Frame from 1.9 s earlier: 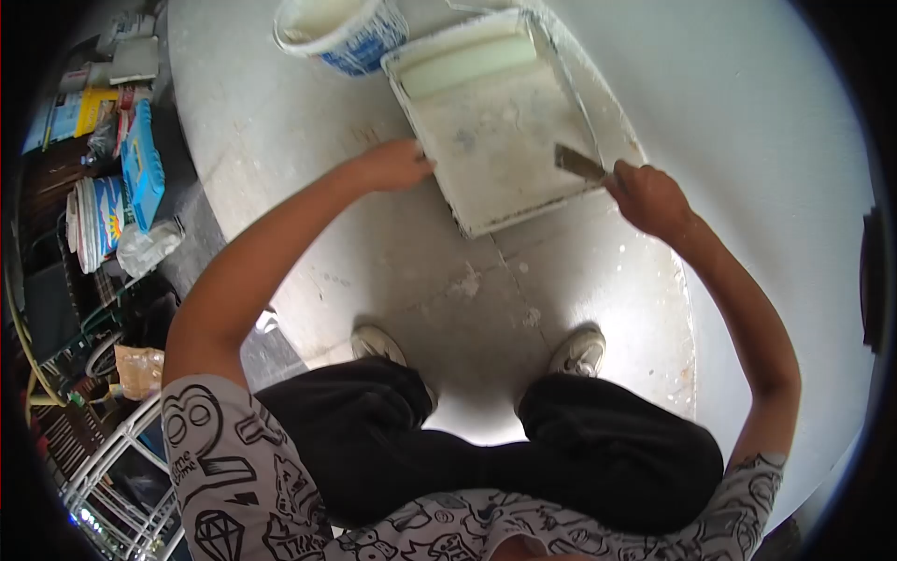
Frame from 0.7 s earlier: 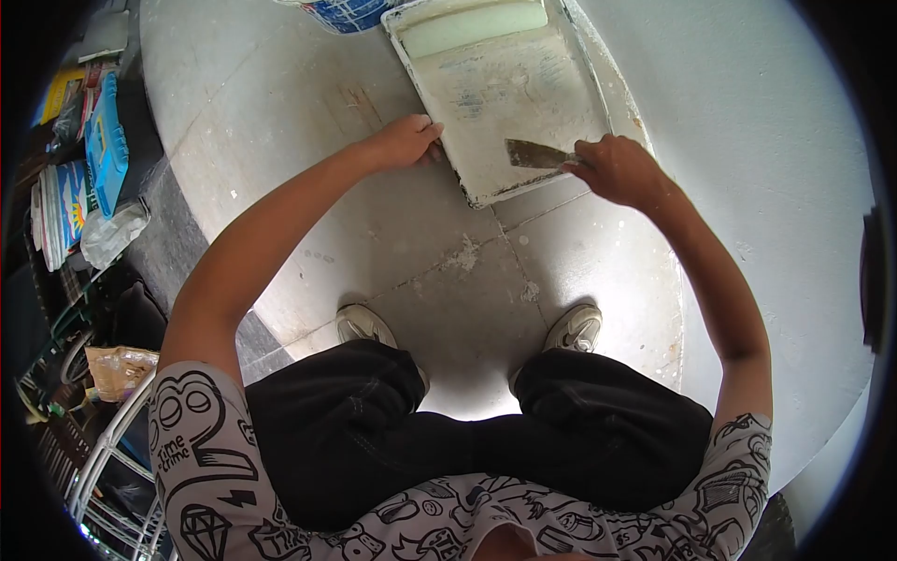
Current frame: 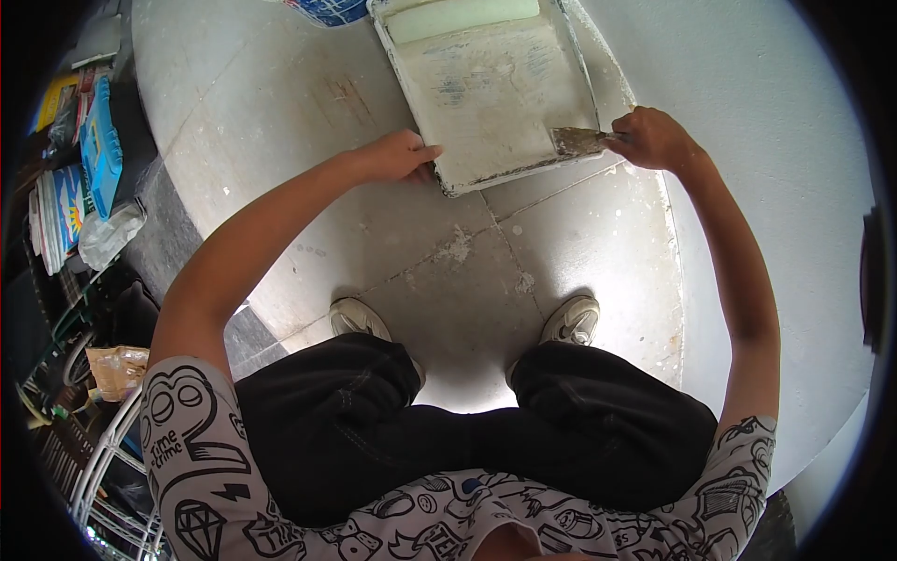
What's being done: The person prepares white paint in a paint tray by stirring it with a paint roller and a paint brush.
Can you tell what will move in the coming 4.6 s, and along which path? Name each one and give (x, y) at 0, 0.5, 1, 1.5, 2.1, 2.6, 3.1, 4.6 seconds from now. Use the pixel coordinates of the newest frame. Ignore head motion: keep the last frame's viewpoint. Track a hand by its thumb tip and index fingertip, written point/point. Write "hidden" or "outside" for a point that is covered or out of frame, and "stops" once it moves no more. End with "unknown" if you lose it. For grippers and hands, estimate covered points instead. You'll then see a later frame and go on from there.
metal putty knife: (586, 140) (582, 120) (589, 126) (579, 138) (575, 144) (568, 146) (576, 158) (598, 135)
right hand: (606, 141)/(623, 144) (608, 120)/(622, 114) (609, 124)/(623, 119) (601, 139)/(610, 132) (593, 145)/(605, 137) (586, 146)/(604, 140) (598, 156)/(609, 150) (619, 134)/(636, 131)

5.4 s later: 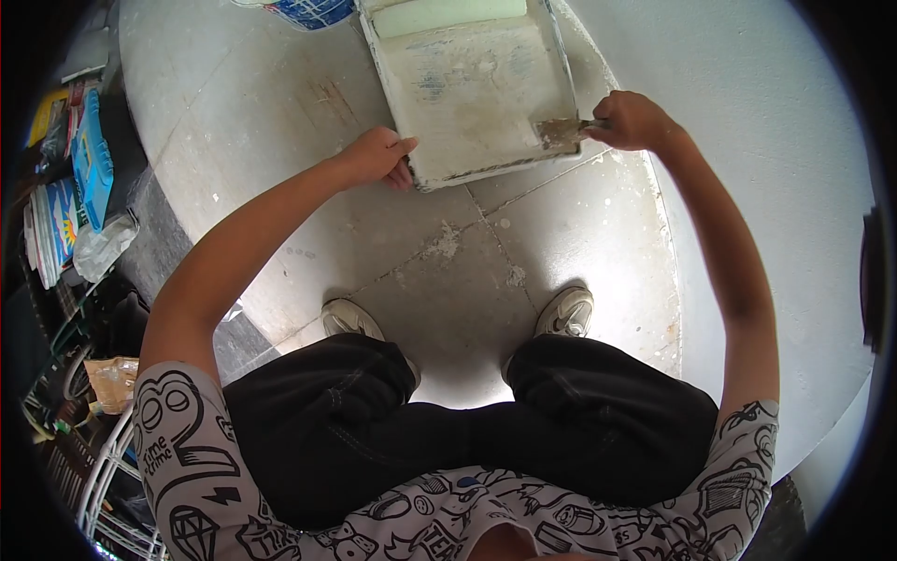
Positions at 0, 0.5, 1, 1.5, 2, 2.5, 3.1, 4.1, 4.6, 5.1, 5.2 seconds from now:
metal putty knife: (570, 130) (568, 135) (573, 139) (545, 127) (539, 146) (523, 152) (541, 148) (523, 152) (538, 150) (553, 149) (520, 153)
right hand: (592, 126)/(610, 122) (593, 138)/(609, 136) (590, 142)/(607, 140) (560, 133)/(578, 123) (562, 155)/(583, 152) (539, 163)/(566, 167) (565, 166)/(584, 157) (548, 165)/(558, 157) (565, 162)/(575, 152) (576, 163)/(583, 152) (545, 167)/(555, 156)

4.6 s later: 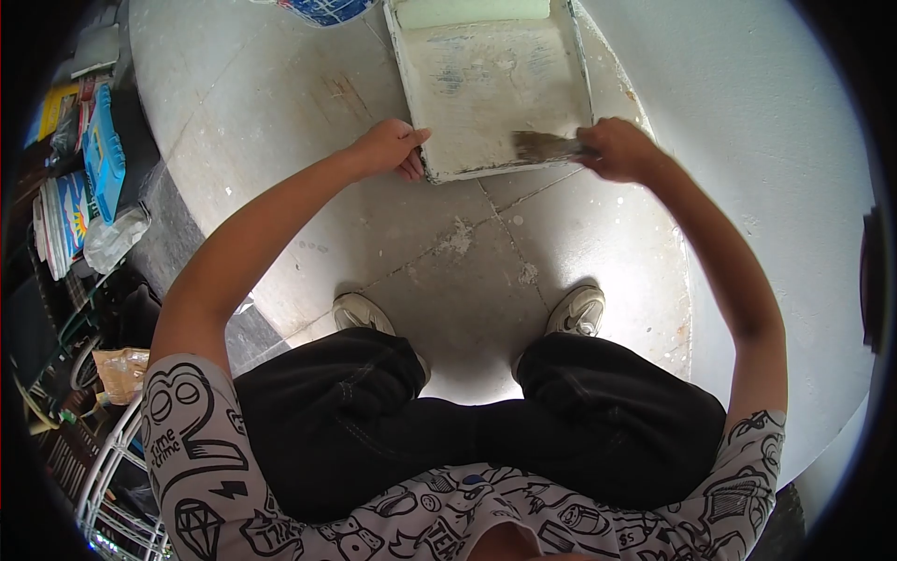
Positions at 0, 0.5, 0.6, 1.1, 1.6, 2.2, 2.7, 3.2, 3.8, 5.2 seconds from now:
metal putty knife: (552, 147) (567, 146) (534, 150) (560, 150) (564, 146) (546, 140) (552, 142) (516, 148) (503, 151) (516, 184)
left hand: (430, 128)/(419, 156) (432, 129)/(421, 155) (433, 129)/(420, 156) (428, 126)/(417, 154) (428, 124)/(415, 150) (432, 125)/(421, 152) (431, 124)/(419, 151) (438, 128)/(425, 157) (438, 128)/(425, 155) (463, 132)/(456, 159)
right hand: (578, 159)/(588, 150) (589, 161)/(597, 150) (559, 164)/(569, 153) (584, 165)/(592, 154) (585, 163)/(595, 157) (566, 153)/(581, 144) (577, 157)/(592, 149) (543, 164)/(556, 154) (532, 168)/(539, 154) (526, 198)/(558, 210)

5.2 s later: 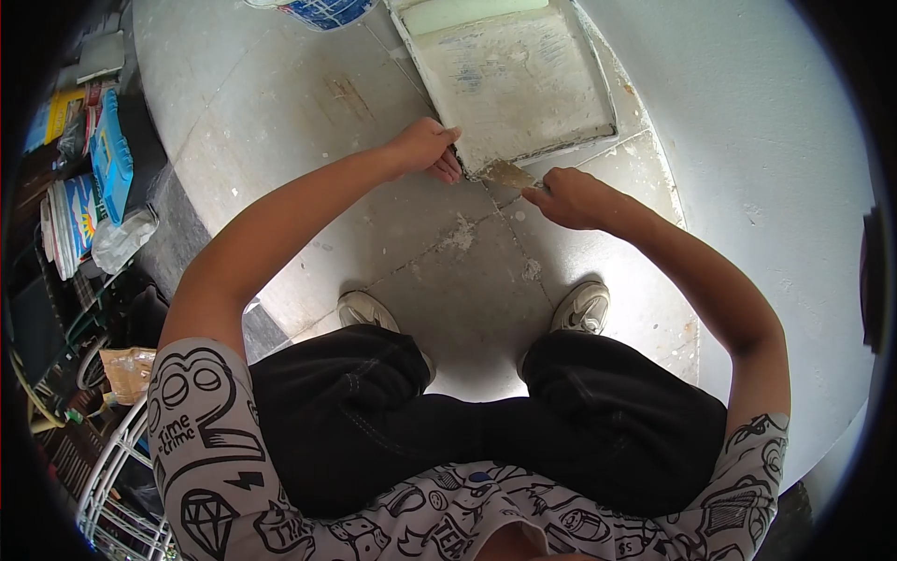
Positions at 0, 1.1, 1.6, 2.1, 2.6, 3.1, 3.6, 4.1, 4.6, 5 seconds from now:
metal putty knife: (516, 178) (514, 174) (512, 177) (518, 178) (512, 163) (515, 174) (515, 177) (521, 172) (518, 173) (517, 157)
right hand: (525, 192)/(559, 203) (530, 196)/(556, 204) (522, 196)/(549, 207) (527, 192)/(553, 203) (527, 166)/(553, 198) (526, 193)/(550, 205) (523, 192)/(547, 207) (532, 184)/(561, 204) (529, 191)/(556, 199) (537, 178)/(560, 181)

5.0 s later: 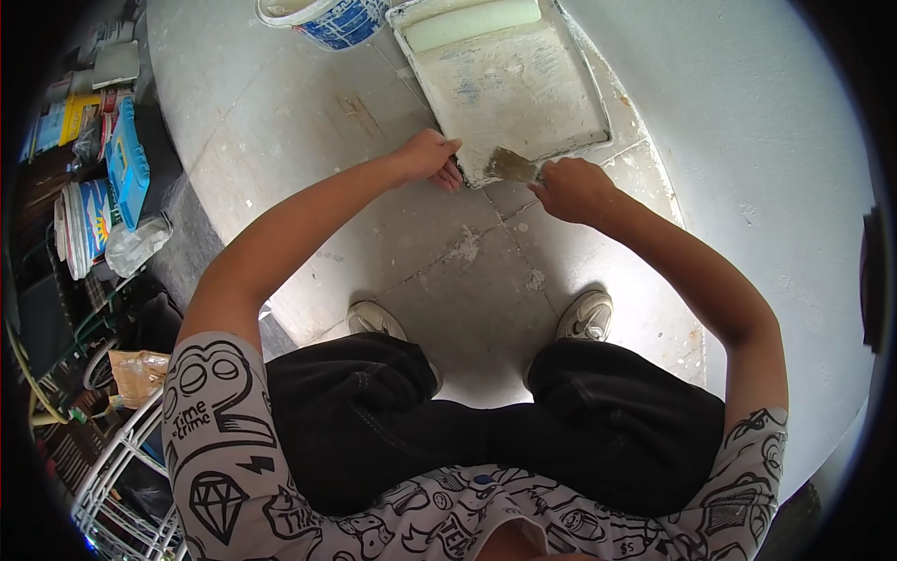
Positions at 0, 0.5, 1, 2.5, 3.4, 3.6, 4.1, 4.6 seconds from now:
metal putty knife: (517, 170) (524, 143) (521, 138) (518, 123) (525, 144) (512, 142) (506, 156) (500, 128)
left hand: (462, 141)/(458, 166) (460, 141)/(456, 166) (460, 139)/(457, 165) (453, 138)/(448, 166) (501, 140)/(488, 132) (465, 164)/(449, 153) (433, 191)/(423, 180) (440, 185)/(426, 175)
right hand: (536, 189)/(558, 191) (543, 163)/(560, 159) (544, 154)/(560, 153) (543, 137)/(558, 136) (554, 158)/(564, 144) (551, 160)/(562, 148) (542, 163)/(555, 156) (524, 112)/(531, 115)

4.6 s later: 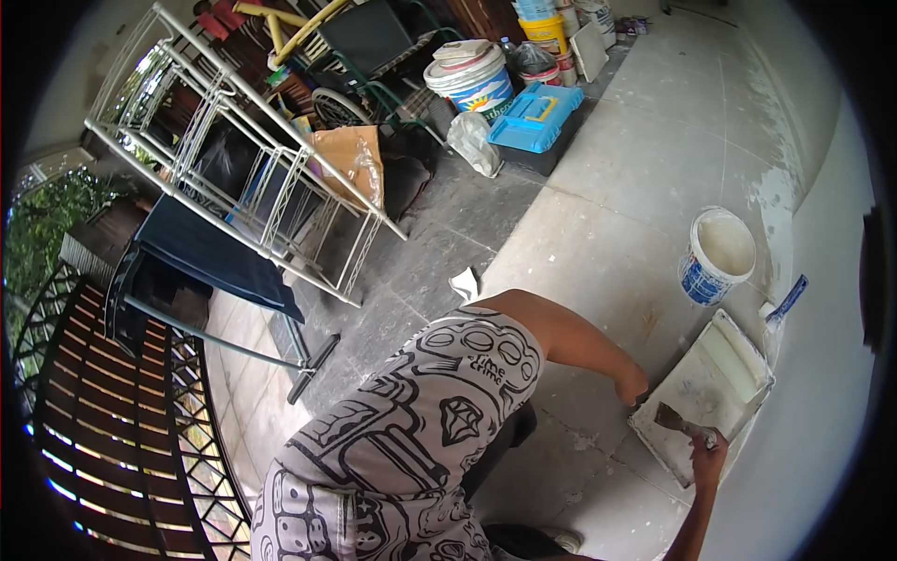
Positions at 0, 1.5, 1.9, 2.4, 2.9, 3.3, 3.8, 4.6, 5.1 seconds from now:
metal putty knife: (681, 425) (676, 448) (687, 432) (674, 431) (702, 431) (687, 429) (679, 430) (659, 425) (665, 431)
left hand: (626, 406)/(626, 393) (645, 405)/(638, 400) stops
right hand: (696, 432)/(695, 436) (681, 455)/(693, 462) (693, 445)/(705, 442) (680, 444)/(688, 452) (707, 444)/(714, 450) (695, 440)/(704, 445) (688, 440)/(696, 445) (665, 439)/(673, 446) (669, 443)/(677, 452)

